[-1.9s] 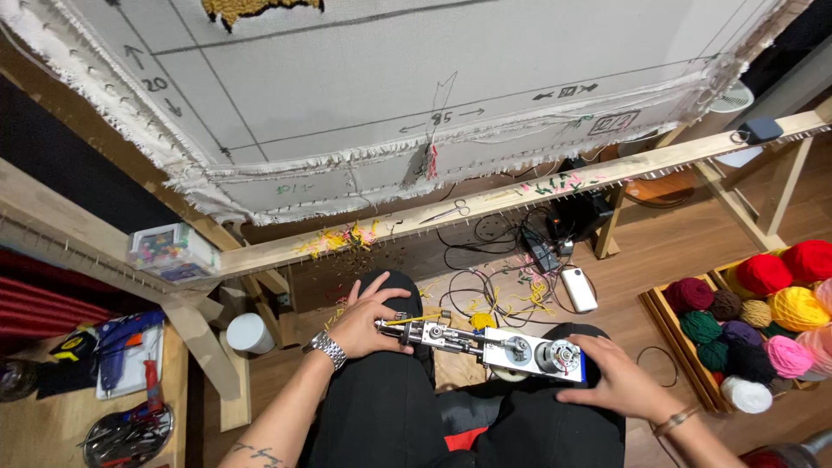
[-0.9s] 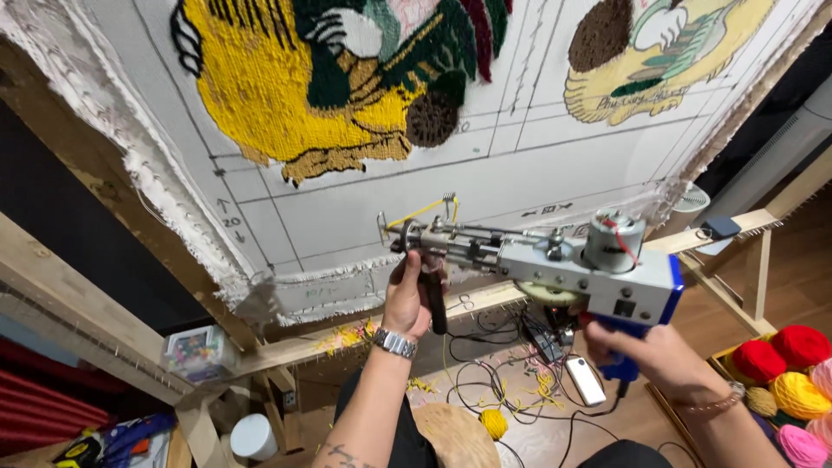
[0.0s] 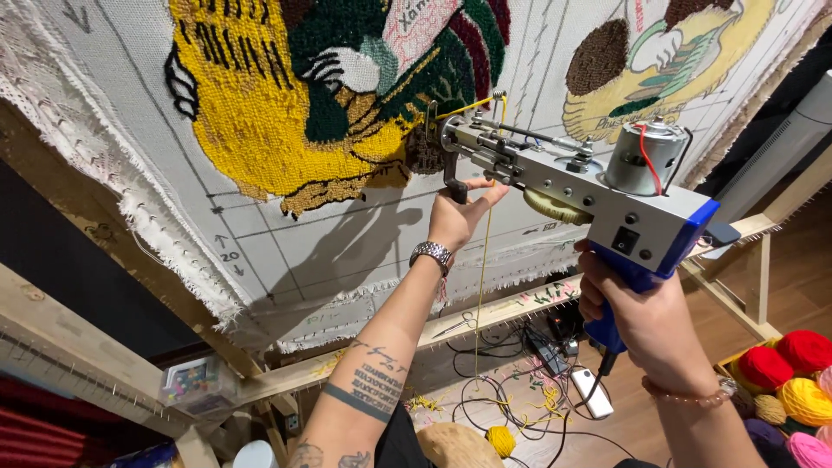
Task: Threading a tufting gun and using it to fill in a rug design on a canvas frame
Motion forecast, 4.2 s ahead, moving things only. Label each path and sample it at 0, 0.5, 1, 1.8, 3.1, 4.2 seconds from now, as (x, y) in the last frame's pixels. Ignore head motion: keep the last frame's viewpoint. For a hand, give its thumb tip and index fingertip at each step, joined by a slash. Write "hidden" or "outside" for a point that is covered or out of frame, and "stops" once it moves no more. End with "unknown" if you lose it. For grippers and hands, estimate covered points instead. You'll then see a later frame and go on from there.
silver and blue tufting gun: (588, 192) (559, 183) (526, 186) (506, 172) (606, 197) (565, 177)
yellow yarn strand: (487, 227) (475, 224) (462, 224) (458, 220) (491, 230) (474, 224)
left hand: (503, 189)/(495, 191) (489, 179)/(480, 183) (471, 170)/(460, 171) (455, 158)/(451, 159) (504, 190)/(512, 186) (492, 190)/(486, 201)
right hand: (591, 265)/(580, 250) (558, 247)/(549, 234) (512, 245)/(511, 244) (478, 219)/(482, 236) (603, 266)/(606, 269) (564, 239)/(553, 232)

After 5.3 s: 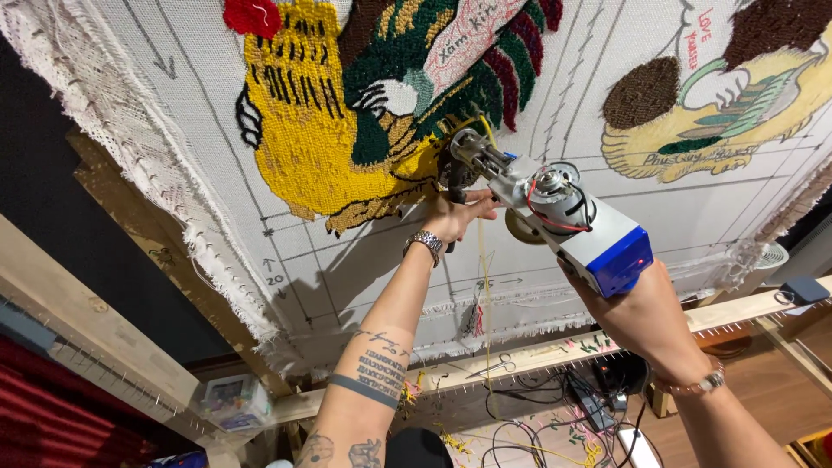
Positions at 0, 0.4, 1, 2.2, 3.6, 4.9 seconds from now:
silver and blue tufting gun: (553, 212) (548, 210) (550, 203) (681, 226) (764, 306) (750, 306)
yellow yarn strand: (482, 254) (501, 251) (515, 251) (568, 258) (604, 312) (597, 305)
left hand: (494, 194)/(491, 195) (484, 203)/(480, 202) (488, 193)/(491, 188) (547, 237)/(563, 226) (594, 312)/(625, 313) (468, 168)/(464, 173)
right hand: (565, 269)/(571, 229) (560, 262)/(567, 214) (559, 253)/(556, 208) (686, 288)/(714, 300) (779, 384)/(770, 377) (756, 378)/(760, 369)

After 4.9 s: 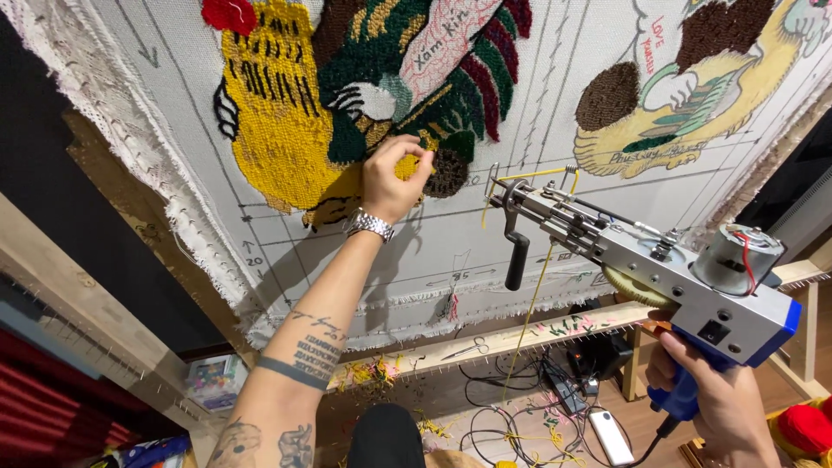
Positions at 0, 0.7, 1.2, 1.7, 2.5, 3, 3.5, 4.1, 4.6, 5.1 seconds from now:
silver and blue tufting gun: (663, 277) (667, 278) (665, 284) (669, 290) (633, 281) (628, 278) (626, 276) (608, 258) (564, 234) (540, 225)
yellow yarn strand: (541, 279) (538, 280) (542, 295) (539, 299) (513, 297) (506, 295) (504, 293) (498, 276) (466, 253) (450, 250)
left hand: (428, 155)/(424, 160) (416, 145)/(420, 143) (444, 268)/(431, 242) (425, 280)/(422, 284) (526, 279)/(534, 264) (517, 279)/(525, 278) (518, 291)/(517, 293) (504, 251)/(503, 239) (455, 228)/(460, 224) (443, 208)/(458, 216)
right hand: (664, 337)/(670, 331) (666, 344)/(667, 337) (669, 353)/(670, 345) (676, 359)/(674, 353) (643, 350)/(634, 335) (638, 339)/(632, 337) (634, 341)/(629, 336) (603, 323)/(611, 332) (546, 289)/(553, 299) (516, 279)/(526, 277)

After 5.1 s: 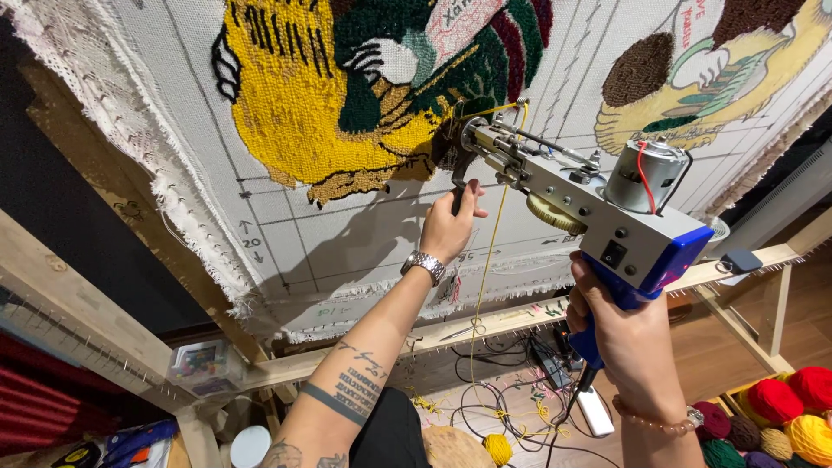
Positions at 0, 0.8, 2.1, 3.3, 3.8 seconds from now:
silver and blue tufting gun: (589, 208) (561, 190) (550, 180) (625, 216) (599, 202)
yellow yarn strand: (495, 234) (479, 227) (483, 238) (514, 241) (494, 235)
left hand: (473, 186)/(484, 195) (460, 168)/(473, 182) (460, 152)/(475, 170) (523, 219)/(515, 226) (505, 215)/(499, 223)
right hand: (575, 268)/(581, 265) (540, 247)/(532, 247) (523, 237)/(519, 237) (621, 286)/(615, 285) (594, 269)/(579, 264)

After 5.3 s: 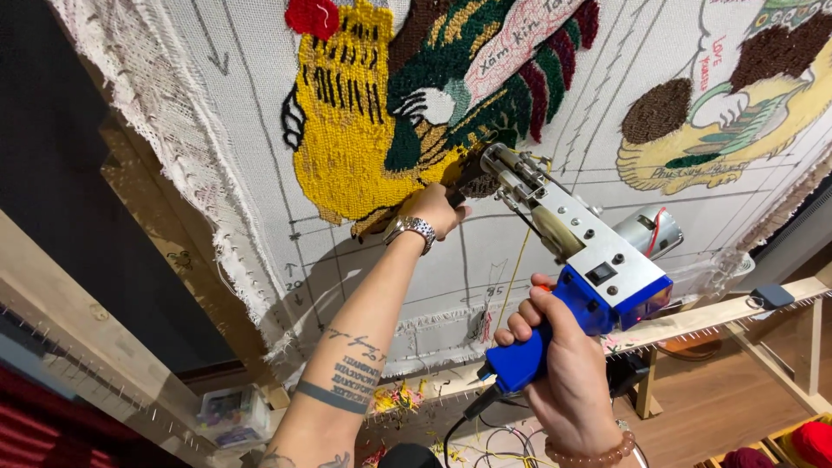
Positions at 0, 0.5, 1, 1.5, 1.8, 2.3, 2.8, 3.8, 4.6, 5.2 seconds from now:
silver and blue tufting gun: (578, 237) (620, 234) (714, 258) (765, 273) (754, 275) (720, 269) (675, 248) (593, 229) (603, 225) (718, 265)
yellow yarn strand: (519, 260) (553, 259) (588, 287) (615, 288) (621, 297) (595, 289) (565, 273) (528, 256) (530, 253) (579, 282)
left hand: (472, 209)/(449, 216) (521, 219)/(523, 217) (601, 261)/(606, 253) (637, 257)/(632, 259) (642, 266)/(629, 267) (612, 264)/(594, 266) (578, 243)/(570, 245) (533, 212)/(524, 218) (536, 199)/(507, 225) (605, 244)/(611, 245)
right hand: (532, 289)/(537, 279) (591, 297)/(578, 276) (708, 346)/(687, 331) (762, 373)/(789, 408) (756, 377)/(780, 408) (734, 359)/(702, 334) (678, 324)/(663, 309) (586, 294)/(584, 282) (592, 284)/(585, 272) (720, 348)/(694, 315)

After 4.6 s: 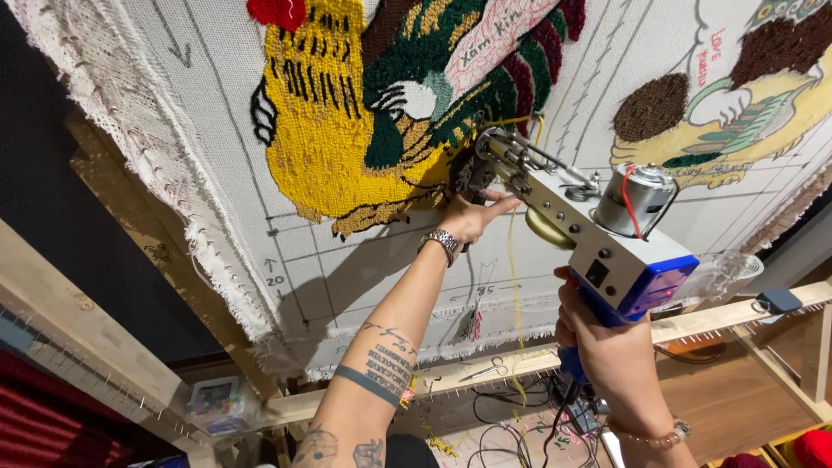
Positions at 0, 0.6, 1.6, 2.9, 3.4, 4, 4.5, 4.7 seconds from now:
silver and blue tufting gun: (582, 227) (694, 273) (782, 303) (712, 290) (660, 259) (620, 239) (600, 238) (579, 240)
yellow yarn strand: (512, 254) (555, 285) (631, 294) (558, 306) (543, 291) (523, 274) (521, 270) (513, 267)
left hand: (519, 198)/(490, 223) (582, 247)/(591, 248) (504, 152)/(504, 165) (582, 288)/(566, 292) (561, 261)/(553, 259) (545, 239)/(537, 235) (534, 224)/(529, 231) (517, 223)/(517, 227)
right hand: (563, 290)/(558, 276) (687, 362)/(665, 325) (765, 397)/(739, 360) (714, 386)/(693, 378) (649, 345)/(630, 322) (613, 316)/(596, 292) (575, 316)/(571, 291) (555, 312)/(549, 296)

